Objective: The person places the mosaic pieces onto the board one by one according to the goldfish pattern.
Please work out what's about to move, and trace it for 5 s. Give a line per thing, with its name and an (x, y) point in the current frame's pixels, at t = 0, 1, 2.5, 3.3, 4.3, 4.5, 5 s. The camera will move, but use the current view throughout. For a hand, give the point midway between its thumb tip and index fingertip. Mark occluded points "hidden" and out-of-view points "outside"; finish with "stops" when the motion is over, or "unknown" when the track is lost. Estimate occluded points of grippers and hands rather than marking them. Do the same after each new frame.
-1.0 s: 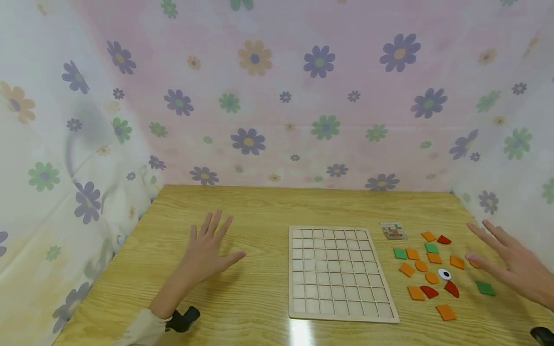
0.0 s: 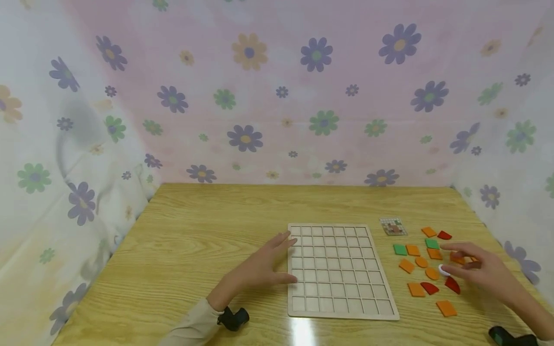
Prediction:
orange round tile: (432, 274) (426, 270) (384, 255) (340, 251) (302, 252) (297, 251) (295, 252)
right hand: (448, 257) (432, 273) (390, 257) (343, 254) (305, 254) (301, 253) (300, 253)

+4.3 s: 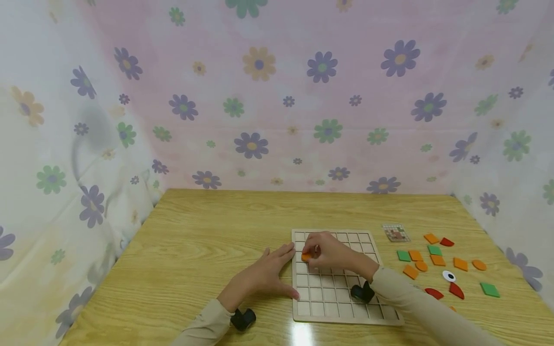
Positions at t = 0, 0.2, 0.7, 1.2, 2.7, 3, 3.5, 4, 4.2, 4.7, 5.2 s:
orange round tile: (422, 266) (422, 266) (422, 266) (422, 266) hidden hidden (422, 267) (422, 267) (421, 268) (409, 263) (389, 261)
right hand: (310, 259) (305, 259) (305, 258) (320, 256) (410, 258) (420, 263) (425, 268) (424, 271) (424, 271) (414, 265) (393, 264)

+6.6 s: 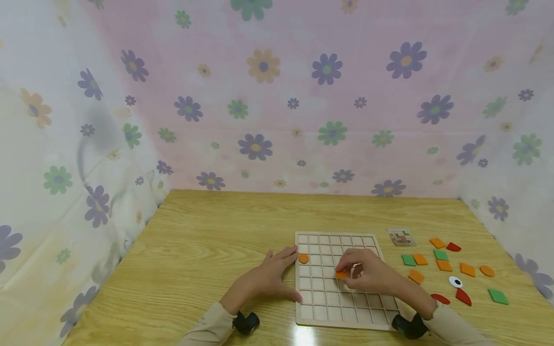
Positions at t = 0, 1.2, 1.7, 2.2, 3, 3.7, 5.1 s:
orange round tile: (342, 275) (308, 284) stops
right hand: (343, 278) (311, 288) (307, 287) (317, 286) (368, 273) (414, 263) (486, 269)

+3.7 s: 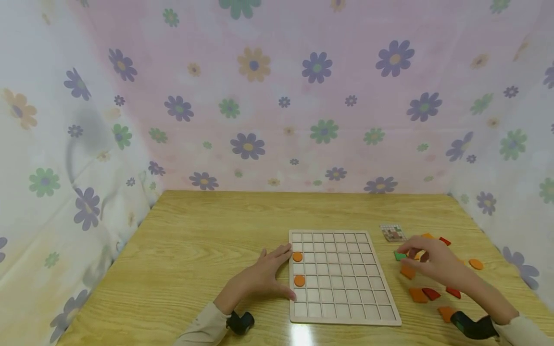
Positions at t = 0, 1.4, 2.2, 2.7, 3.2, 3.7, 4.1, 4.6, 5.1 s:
orange round tile: (476, 263) (476, 263) (474, 262) (473, 263) (461, 257) (423, 249) (399, 252) (378, 259) (358, 267)
right hand: (405, 258) (475, 263) (478, 264) (478, 265) (463, 259) (426, 252) (403, 255) (382, 262) (361, 270)

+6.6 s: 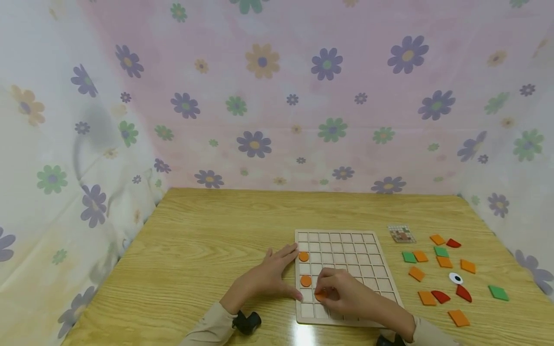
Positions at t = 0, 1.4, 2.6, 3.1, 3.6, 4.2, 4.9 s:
red quarter-circle tile: hidden hidden hidden (441, 297) (439, 295) (430, 285) (393, 272)
right hand: (322, 300) (365, 289) (433, 294) (442, 301) (443, 300) (434, 290) (398, 275)

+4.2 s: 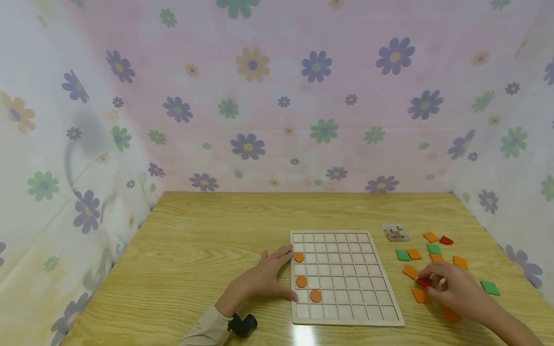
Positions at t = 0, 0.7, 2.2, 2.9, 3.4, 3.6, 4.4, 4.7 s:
red quarter-circle tile: (423, 282) (387, 270) (341, 262) (327, 258) stops
right hand: (427, 287) (392, 273) (346, 264) (333, 261) (328, 260) (327, 261) (330, 259) (342, 259)

